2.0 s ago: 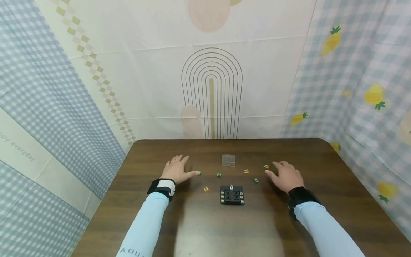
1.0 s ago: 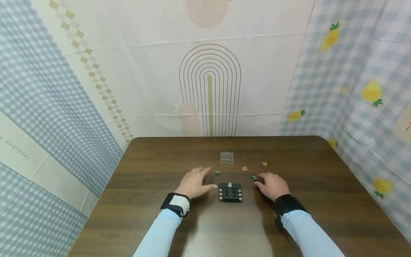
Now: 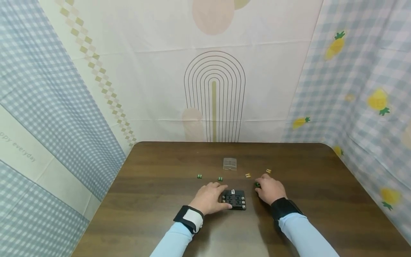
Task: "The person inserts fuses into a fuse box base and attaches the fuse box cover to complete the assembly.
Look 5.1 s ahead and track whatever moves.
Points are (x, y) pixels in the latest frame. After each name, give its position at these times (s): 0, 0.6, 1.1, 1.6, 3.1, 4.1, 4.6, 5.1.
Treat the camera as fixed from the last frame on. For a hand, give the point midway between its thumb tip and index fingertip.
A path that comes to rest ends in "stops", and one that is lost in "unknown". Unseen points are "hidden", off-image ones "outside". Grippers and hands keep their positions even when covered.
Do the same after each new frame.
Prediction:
right hand: (257, 185) (259, 187) (260, 189) (258, 188) (261, 190) (254, 189) (250, 189) (245, 191)

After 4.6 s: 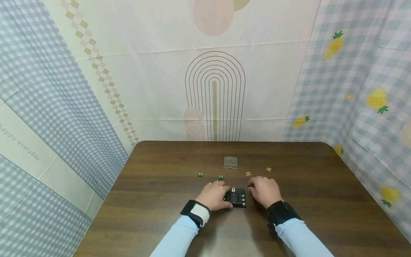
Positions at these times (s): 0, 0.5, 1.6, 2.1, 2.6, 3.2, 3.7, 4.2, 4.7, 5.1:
right hand: (250, 187) (245, 189) (239, 191) stops

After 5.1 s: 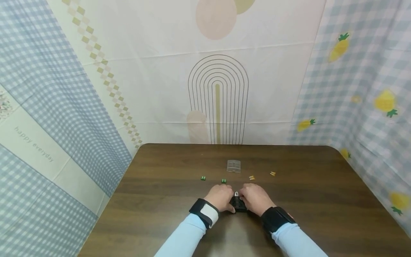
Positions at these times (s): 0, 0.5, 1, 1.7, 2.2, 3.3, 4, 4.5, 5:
right hand: (242, 198) (242, 198) (242, 198) (242, 198) (242, 198) (252, 191) (267, 185) (274, 180) (274, 174)

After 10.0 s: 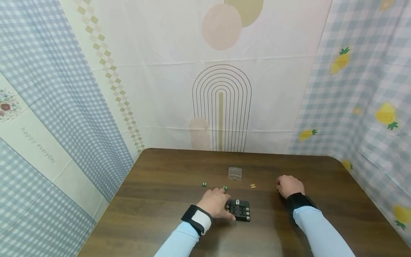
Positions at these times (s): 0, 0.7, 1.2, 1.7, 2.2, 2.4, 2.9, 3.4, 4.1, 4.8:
right hand: (279, 186) (278, 189) (276, 188) (275, 191) (275, 193) (274, 194) (271, 196) (267, 196) (259, 196) (252, 199)

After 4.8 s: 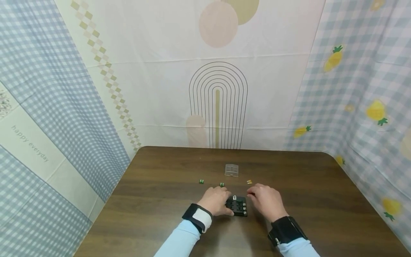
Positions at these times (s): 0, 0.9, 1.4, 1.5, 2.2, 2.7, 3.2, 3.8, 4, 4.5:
right hand: (249, 195) (241, 201) (241, 205) stops

